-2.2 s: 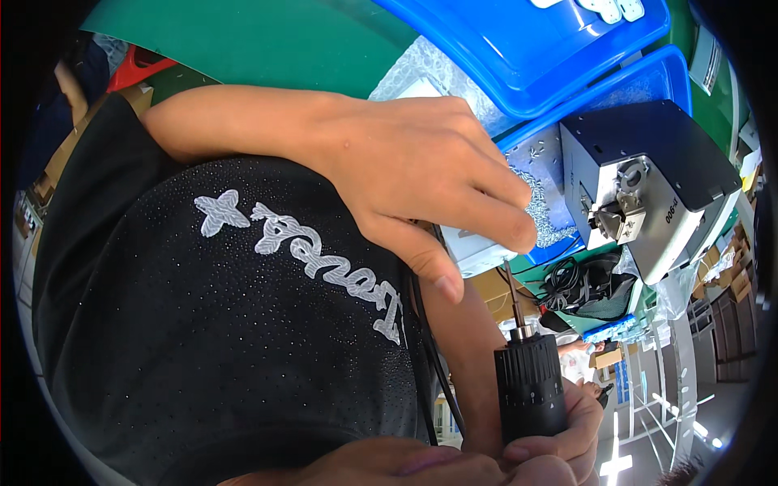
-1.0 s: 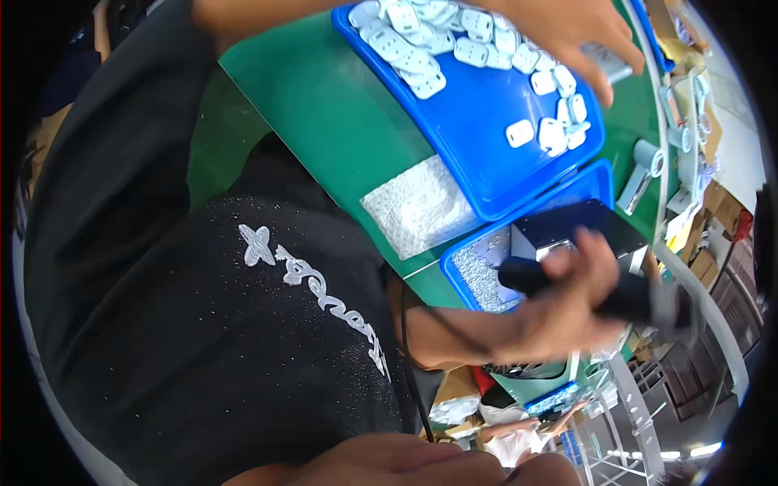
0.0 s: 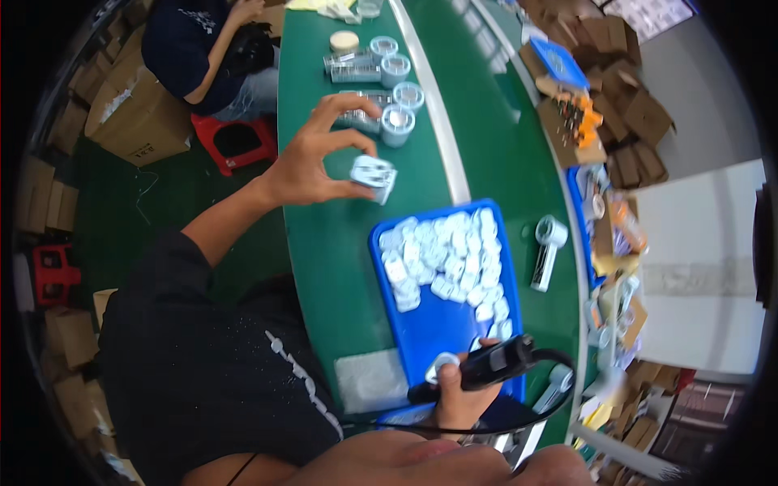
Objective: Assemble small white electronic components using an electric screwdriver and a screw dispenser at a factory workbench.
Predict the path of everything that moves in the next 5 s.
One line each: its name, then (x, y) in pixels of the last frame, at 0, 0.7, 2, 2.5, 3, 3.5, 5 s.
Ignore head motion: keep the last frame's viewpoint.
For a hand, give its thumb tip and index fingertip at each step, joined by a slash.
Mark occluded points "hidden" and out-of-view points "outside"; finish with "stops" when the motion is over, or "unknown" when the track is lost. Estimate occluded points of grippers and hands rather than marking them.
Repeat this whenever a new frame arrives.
black electric screwdriver: (477, 369) (456, 461) outside outside outside outside (497, 371)
pale blue handheld fan body: (373, 177) (404, 419) (397, 432) (395, 433) (393, 431) (392, 432) (551, 353)
pale blue handheld fan body: (379, 120) hidden hidden hidden hidden hidden (361, 142)
small white end cap: (442, 366) (410, 429) (409, 441) (409, 441) (408, 442) (408, 441) hidden
left hand: (368, 192)/(370, 155) (397, 443)/(420, 423) (389, 456)/(422, 437) (388, 457)/(421, 438) (383, 458)/(421, 437) (381, 456)/(419, 436) (332, 152)/(348, 130)
right hand: (448, 360)/(488, 339) (448, 465)/(460, 440) outside outside outside outside (474, 353)/(503, 343)

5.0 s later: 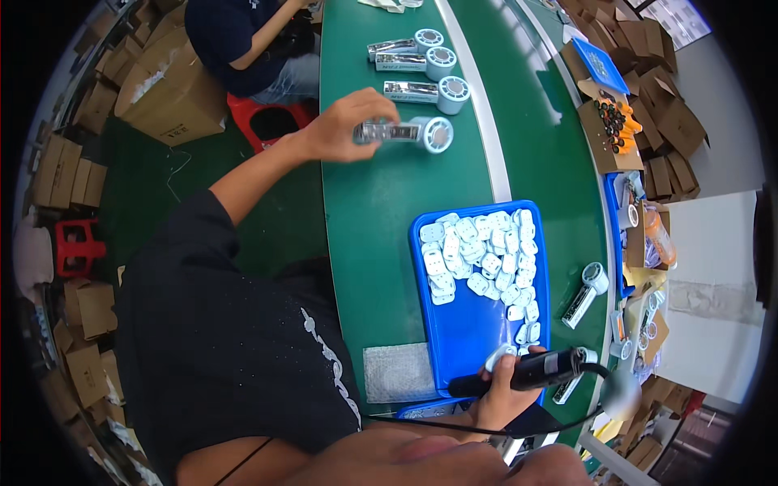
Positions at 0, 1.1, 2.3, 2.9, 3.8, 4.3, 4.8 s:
black electric screwdriver: (523, 373) outside outside outside (538, 303) (543, 287) (518, 387)
pale blue handheld fan body: (407, 131) (386, 401) (387, 413) (393, 418) (588, 215) (564, 408) (564, 408)
pale blue handheld fan body: (428, 92) hidden hidden hidden hidden (431, 83) (488, 266)
small white end cap: (500, 357) (422, 427) (423, 432) (427, 431) hidden hidden hidden
left hand: (376, 139)/(394, 119) (400, 440)/(436, 426) (397, 446)/(436, 430) (403, 443)/(440, 428) (565, 262)/(591, 266) (408, 96)/(412, 66) (476, 290)/(517, 255)
right hand: (503, 352)/(531, 345) outside/(526, 485) outside outside (509, 307)/(539, 318) (522, 298)/(543, 302) (515, 364)/(546, 358)

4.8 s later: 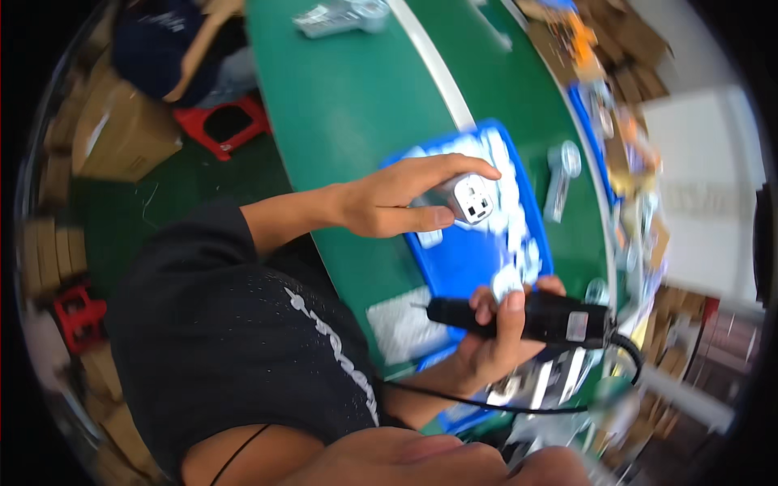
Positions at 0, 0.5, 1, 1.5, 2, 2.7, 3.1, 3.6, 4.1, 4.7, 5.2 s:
black electric screwdriver: (525, 318) (494, 417) (503, 454) (478, 477) (476, 443) (527, 435) (491, 454) (483, 445) (535, 220) (530, 214) (541, 295)
pale blue handheld fan body: (462, 198) (444, 360) (415, 368) (416, 379) (410, 382) (415, 382) (415, 383) (414, 385) (562, 150) (580, 195) (580, 195)
pale blue handheld fan body: (344, 18) hidden hidden hidden hidden hidden hidden hidden hidden (343, 31) (465, 187)
small white end cap: (507, 283) (466, 376) (429, 378) (430, 386) (426, 390) (430, 389) (430, 390) (426, 392) hidden hidden hidden
left hand: (455, 225)/(490, 180) (465, 386)/(470, 370) (445, 371)/(431, 368) (448, 378)/(430, 375) (441, 382)/(428, 373) (446, 387)/(429, 375) (446, 387)/(431, 374) (442, 395)/(434, 371) (574, 202)/(578, 180) (321, 45)/(315, 23) (451, 216)/(491, 158)
right hand: (515, 294)/(547, 282) (483, 423)/(508, 399) outside/(549, 449) outside outside/(523, 474) (555, 477)/(554, 428) outside outside/(544, 482) (499, 226)/(535, 239) (505, 215)/(535, 224) (531, 271)/(543, 257)

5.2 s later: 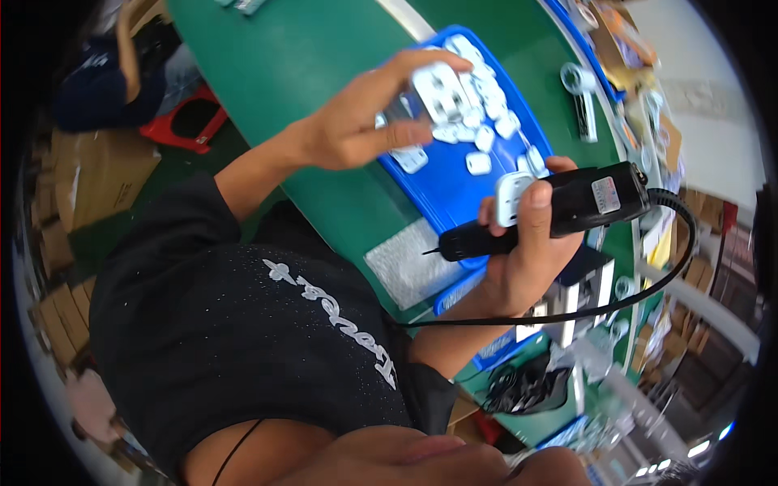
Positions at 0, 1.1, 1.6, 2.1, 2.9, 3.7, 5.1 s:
black electric screwdriver: (553, 209) (363, 260) (337, 250) (491, 336) (488, 372) (490, 407) (492, 399)
pale blue handheld fan body: (428, 97) (356, 139) (304, 120) (424, 265) (442, 323) (444, 322) (452, 331)
small white end cap: (512, 198) hidden hidden (445, 331) (455, 337) (451, 335) (463, 342)
left hand: (425, 134)/(455, 60) (268, 78)/(340, 35) (277, 109)/(304, 60) (442, 303)/(445, 249) (437, 356)/(475, 327) (434, 361)/(474, 330) (443, 366)/(479, 331)
right hand: (534, 181)/(547, 164) (367, 280)/(373, 240) (346, 265)/(350, 230) (465, 317)/(503, 293) (478, 373)/(504, 348) (499, 446)/(529, 413) (520, 466)/(554, 447)

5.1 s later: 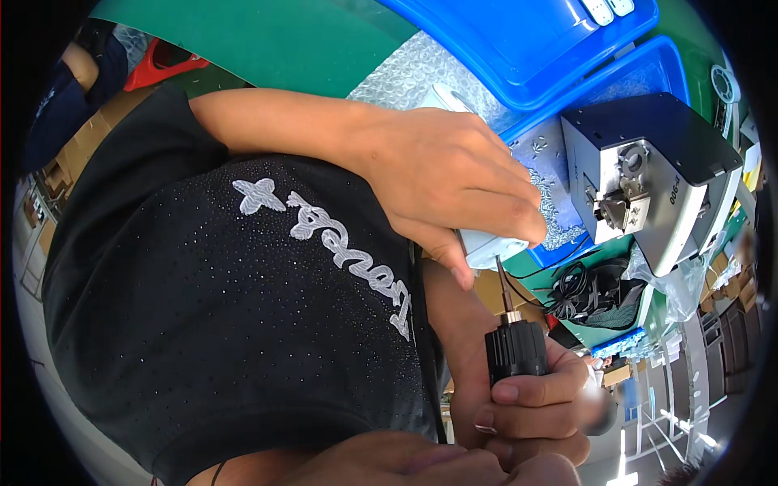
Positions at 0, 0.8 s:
black electric screwdriver: (520, 377) (507, 403)
right hand: outside outside/(478, 476)

